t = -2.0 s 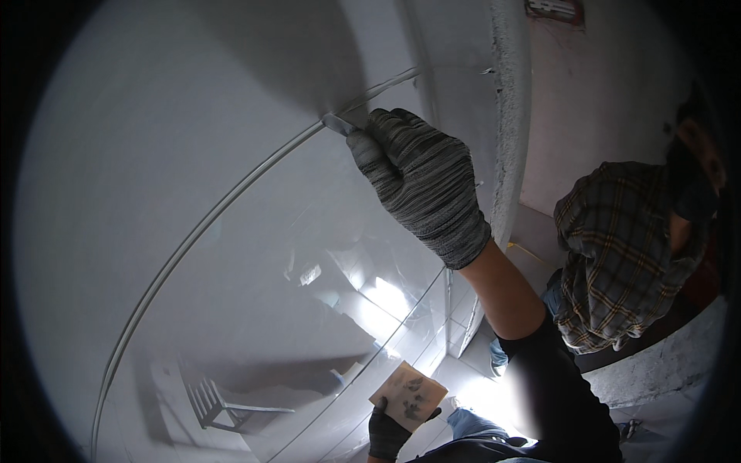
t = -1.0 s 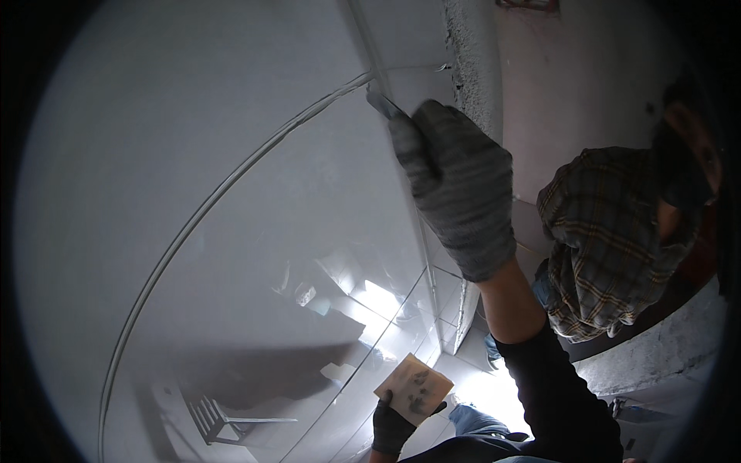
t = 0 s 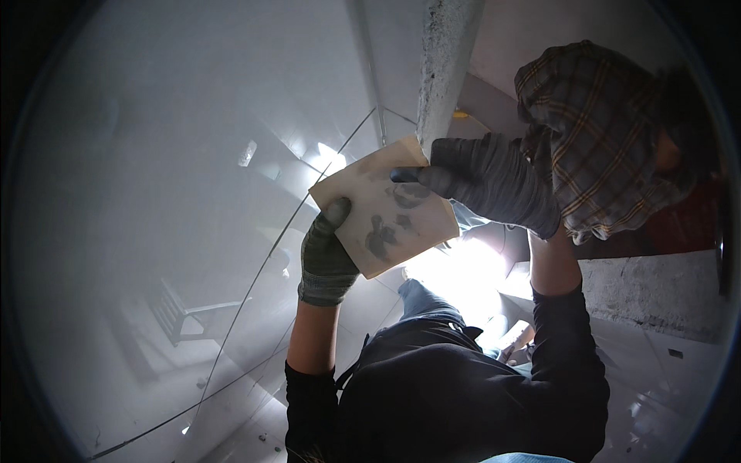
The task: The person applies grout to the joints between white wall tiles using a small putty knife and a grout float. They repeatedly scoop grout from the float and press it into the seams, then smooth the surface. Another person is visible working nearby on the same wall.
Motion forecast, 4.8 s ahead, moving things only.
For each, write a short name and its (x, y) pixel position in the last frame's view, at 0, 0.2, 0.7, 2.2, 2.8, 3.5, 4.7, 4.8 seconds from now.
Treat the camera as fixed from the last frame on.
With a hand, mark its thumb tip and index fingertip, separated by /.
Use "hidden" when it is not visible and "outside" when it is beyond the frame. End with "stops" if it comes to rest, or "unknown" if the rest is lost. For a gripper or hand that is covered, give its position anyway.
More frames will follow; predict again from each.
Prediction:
small metal putty knife: (408, 175) (385, 178) (342, 196) outside hidden hidden hidden hidden
beige paper sheet with grout smears: (386, 207) (364, 211) (320, 223) (314, 273) (324, 272) (322, 271) (318, 263) (316, 264)
left hand: (332, 206)/(361, 184) (307, 214)/(338, 191) (277, 229)/(305, 207) (285, 279)/(302, 264) (295, 279)/(310, 266) (295, 278)/(310, 265) (289, 270)/(303, 258) (288, 269)/(302, 259)
right hand: (437, 190)/(403, 166) (407, 194)/(378, 174) (367, 199)/(360, 177) outside/(215, 40) outside unknown

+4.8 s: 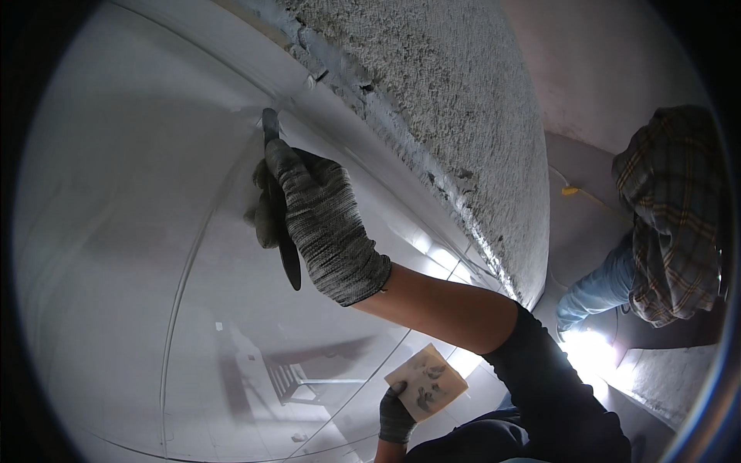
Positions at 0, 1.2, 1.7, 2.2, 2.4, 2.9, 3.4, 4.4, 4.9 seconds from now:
small metal putty knife: (271, 128) (246, 169) (243, 188) (234, 203) (223, 225) (246, 230) (440, 398) outside hidden
beige paper sheet with grout smears: (426, 382) (425, 396) (430, 399) (432, 397) (434, 396) (433, 394) (429, 393) outside outside
left hand: (400, 386)/(415, 376) (397, 402)/(414, 389) (404, 405)/(421, 390) (406, 403)/(422, 389) (406, 402)/(423, 388) (407, 401)/(422, 386) (387, 393)/(412, 372) outside/(465, 458) outside
right hand: (277, 140)/(260, 186) (258, 179)/(248, 230) (256, 198)/(254, 252) (249, 206)/(249, 262) (234, 233)/(242, 278) (258, 250)/(271, 283) (473, 397)/(423, 401) outside unknown

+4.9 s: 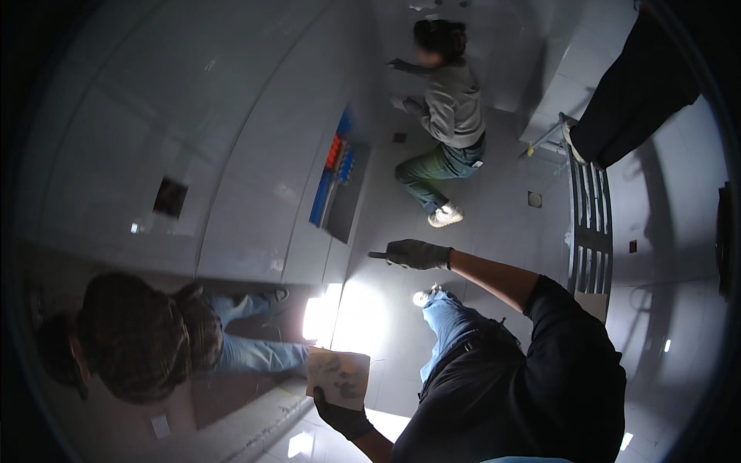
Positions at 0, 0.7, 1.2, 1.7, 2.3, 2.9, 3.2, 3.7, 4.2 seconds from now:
small metal putty knife: (379, 255) (462, 122) (366, 170) (233, 370) (298, 431) outside (343, 426) (375, 396) (405, 416)
beige paper sheet with grout smears: (338, 377) (336, 339) (322, 370) (294, 454) outside (437, 452) (432, 434) (464, 399) (468, 425)
left hand: (313, 392)/(322, 368) (315, 353)/(323, 338) (306, 389)/(309, 370) outside/(281, 462) outside outside/(436, 455) (444, 446)/(434, 436) (478, 408)/(467, 401) (481, 432)/(469, 428)
right hand: (388, 260)/(390, 262) (458, 124)/(453, 131) (367, 178)/(361, 182) (242, 381)/(240, 385) (298, 431)/(304, 428) outside (345, 425)/(346, 419) (375, 396)/(375, 390) (406, 415)/(406, 409)

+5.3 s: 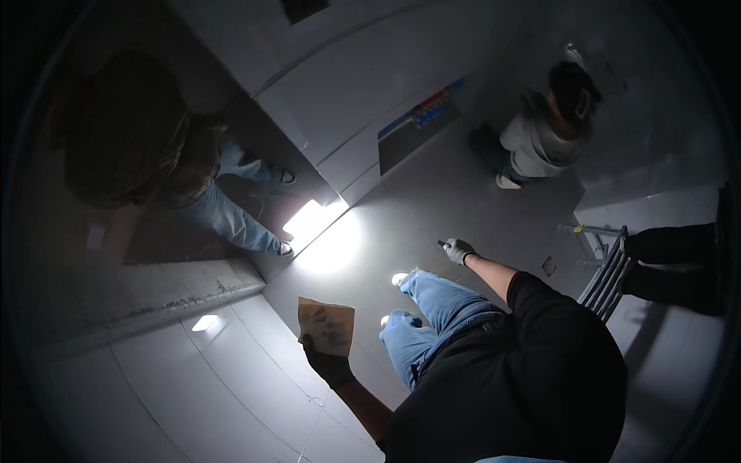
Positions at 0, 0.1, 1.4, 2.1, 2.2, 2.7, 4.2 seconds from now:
small metal putty knife: (442, 243) (452, 248) (536, 184) (530, 171) (529, 161) (505, 134) (479, 126)
beige paper sheet with grout smears: (326, 326) (330, 314) (491, 174) (486, 155) (486, 156) (464, 155) (451, 142)
left hand: (303, 340)/(309, 320) (305, 321)/(315, 304) (477, 170)/(481, 169) (474, 148)/(480, 148) (476, 151)/(481, 150) (455, 148)/(457, 148) (444, 139)/(447, 137)
right hand: (442, 245)/(447, 247) (452, 249)/(455, 253) (537, 184)/(535, 193) (533, 170)/(529, 173) (530, 161)/(527, 166) (506, 136)/(504, 134) (480, 118)/(471, 113)

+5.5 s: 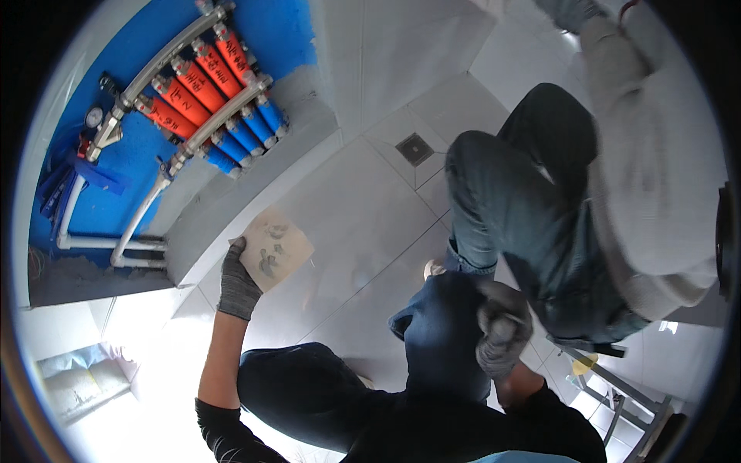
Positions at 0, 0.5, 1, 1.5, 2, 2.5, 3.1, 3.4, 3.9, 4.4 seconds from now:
small metal putty knife: hidden hidden (367, 184) (375, 93) (352, 76) (356, 61) (351, 64) (351, 63) (345, 65) (342, 66)
beige paper sheet with grout smears: (273, 249) (249, 273) (262, 248) (313, 285) (300, 240) (295, 230) (294, 230) (295, 221) stops
left hand: (241, 238)/(257, 232) (220, 268)/(238, 261) (239, 243)/(257, 237) (291, 276)/(310, 273) (276, 234)/(289, 232) (275, 208)/(286, 226) (267, 205)/(279, 228) (271, 198)/(280, 217) stops
right hand: (467, 308)/(478, 260) (337, 215)/(324, 210) (372, 199)/(377, 197) (381, 92)/(370, 102) (356, 77)/(339, 91) (363, 64)/(341, 73) (357, 68)/(338, 74) (355, 66)/(337, 72) (347, 69)/(331, 78) (342, 74)/(329, 77)

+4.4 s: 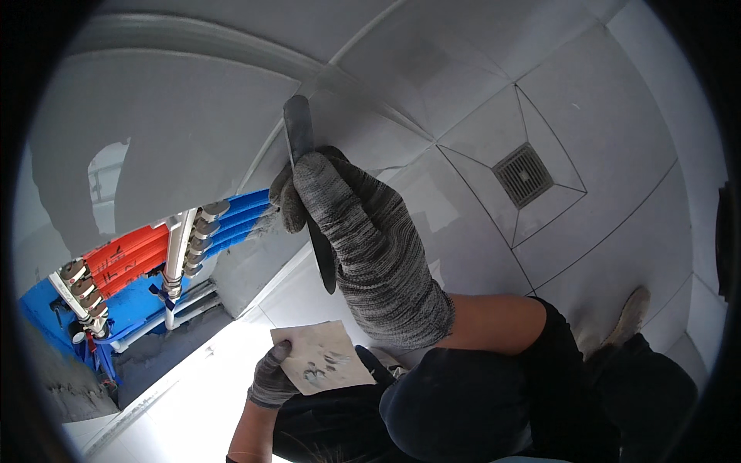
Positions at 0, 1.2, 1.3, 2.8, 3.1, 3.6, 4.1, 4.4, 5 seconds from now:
small metal putty knife: (300, 133) (353, 321) (352, 324) (335, 135) (337, 120) (330, 111) (327, 107) (324, 107) (309, 132)
beige paper sheet with grout smears: (322, 358) (353, 314) (353, 316) (272, 357) (268, 344) (266, 344) (266, 345) (263, 350) (259, 354)
left hand: (283, 346)/(310, 332) (312, 303)/(345, 289) (313, 306)/(346, 291) (227, 352)/(252, 326) (225, 339)/(245, 319) (226, 339)/(243, 317) (225, 340)/(241, 318) (224, 345)/(239, 323) (221, 354)/(235, 334)
right hand: (293, 197)/(276, 185) (354, 329)/(369, 317) (351, 333)/(365, 319) (344, 178)/(317, 183) (341, 175)/(314, 167) (329, 160)/(307, 143) (332, 155)/(308, 145) (332, 159)/(306, 150) (309, 192)/(289, 188)

